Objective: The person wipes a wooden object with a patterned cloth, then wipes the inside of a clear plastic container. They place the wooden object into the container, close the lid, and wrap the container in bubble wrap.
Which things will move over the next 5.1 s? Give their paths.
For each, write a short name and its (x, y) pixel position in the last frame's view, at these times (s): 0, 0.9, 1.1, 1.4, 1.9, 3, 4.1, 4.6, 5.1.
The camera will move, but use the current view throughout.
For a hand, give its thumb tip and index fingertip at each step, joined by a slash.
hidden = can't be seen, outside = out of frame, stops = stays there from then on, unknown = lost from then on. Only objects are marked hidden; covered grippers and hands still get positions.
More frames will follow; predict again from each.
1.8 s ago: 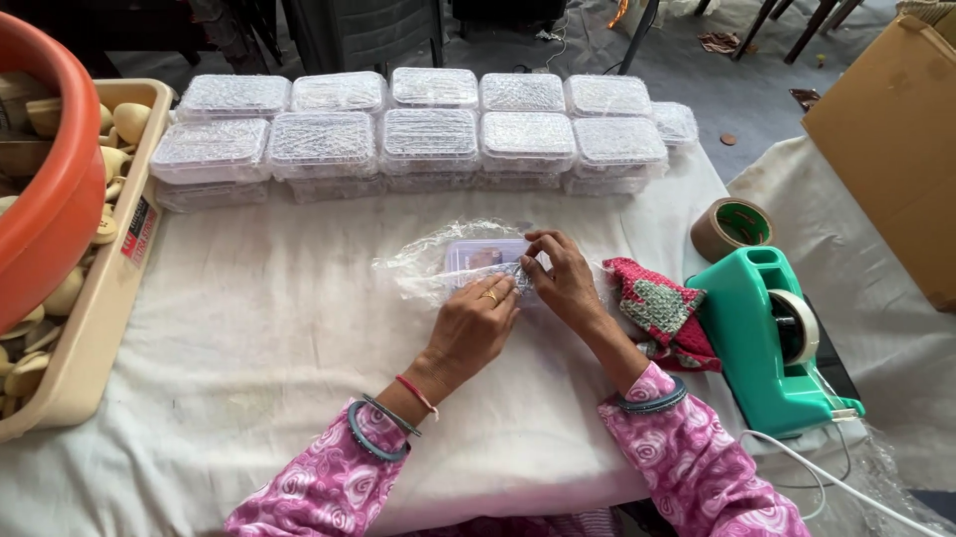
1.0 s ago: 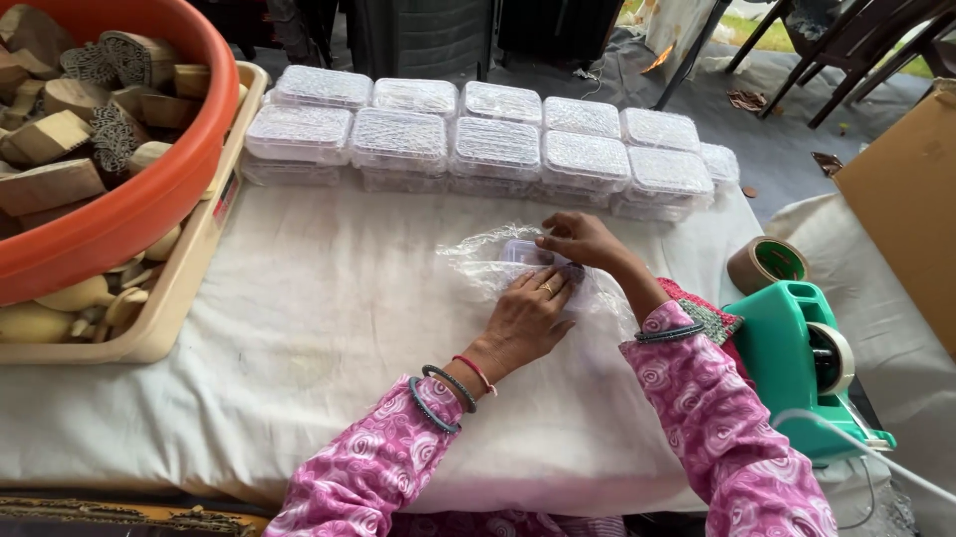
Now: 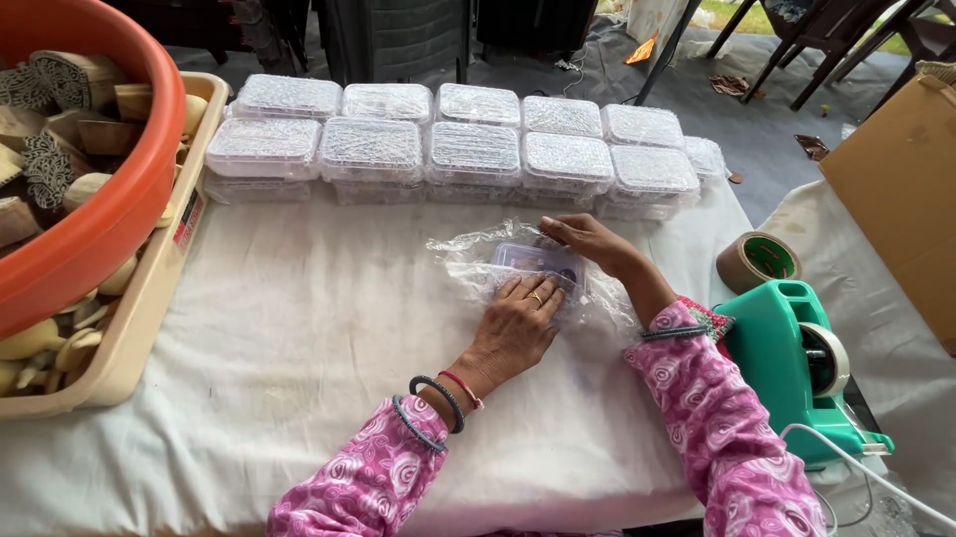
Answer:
left hand: (554, 329)/(558, 288) (559, 332)/(563, 298) (559, 334)/(564, 295) (560, 333)/(562, 297) (548, 327)/(561, 290) (540, 315)/(561, 289) (550, 328)/(560, 283) stops
right hand: (547, 219)/(538, 229) (569, 245)/(565, 255) (571, 234)/(565, 242) (580, 223)/(575, 237) (586, 247)/(584, 242) (580, 249)/(577, 238) (552, 266)/(555, 230) (549, 265)/(555, 244) (560, 246)/(558, 242)

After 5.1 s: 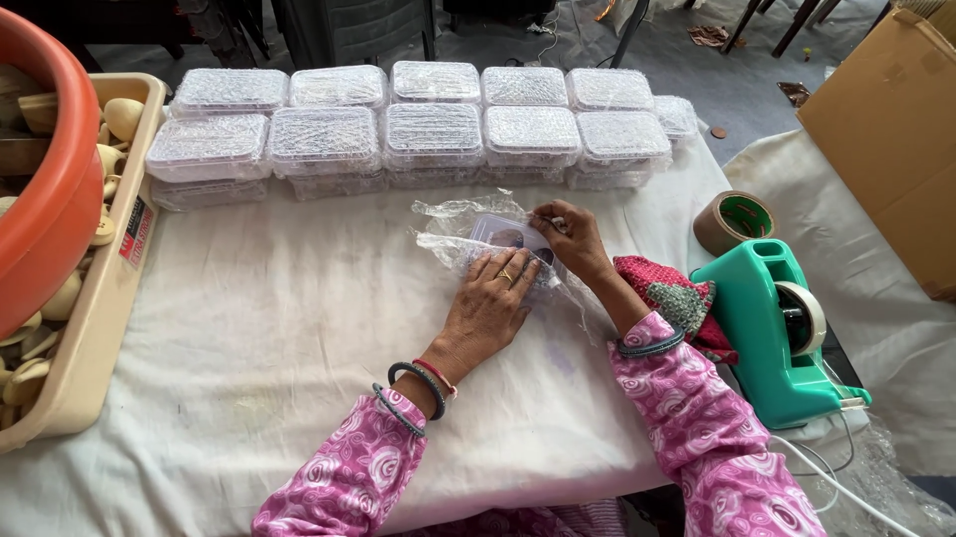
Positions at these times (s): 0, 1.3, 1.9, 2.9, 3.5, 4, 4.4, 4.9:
clear plastic container with lid: (508, 249) (525, 254) (512, 253) (521, 263) stops
bubble wrap sheet: (503, 251) (524, 266) stops
left hand: (528, 309)/(534, 260) (517, 243)/(525, 193) (481, 222)/(514, 193) (524, 259)/(509, 245) (507, 255)/(503, 243) stops
right hand: (534, 220)/(532, 216) (532, 257)/(528, 227) (525, 255)/(524, 225) (524, 259)/(523, 229) (523, 256)/(522, 229) (523, 256)/(523, 230) (545, 240)/(545, 224) (556, 268)/(558, 265)

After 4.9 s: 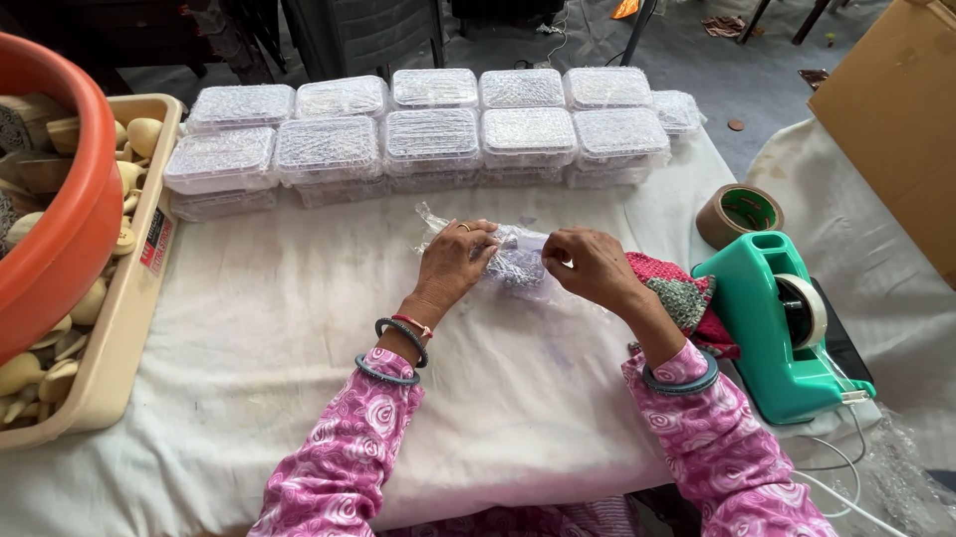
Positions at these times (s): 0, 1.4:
left hand: (496, 248)/(494, 247) (492, 271)/(482, 267)
right hand: (547, 265)/(550, 262) (528, 246)/(526, 235)

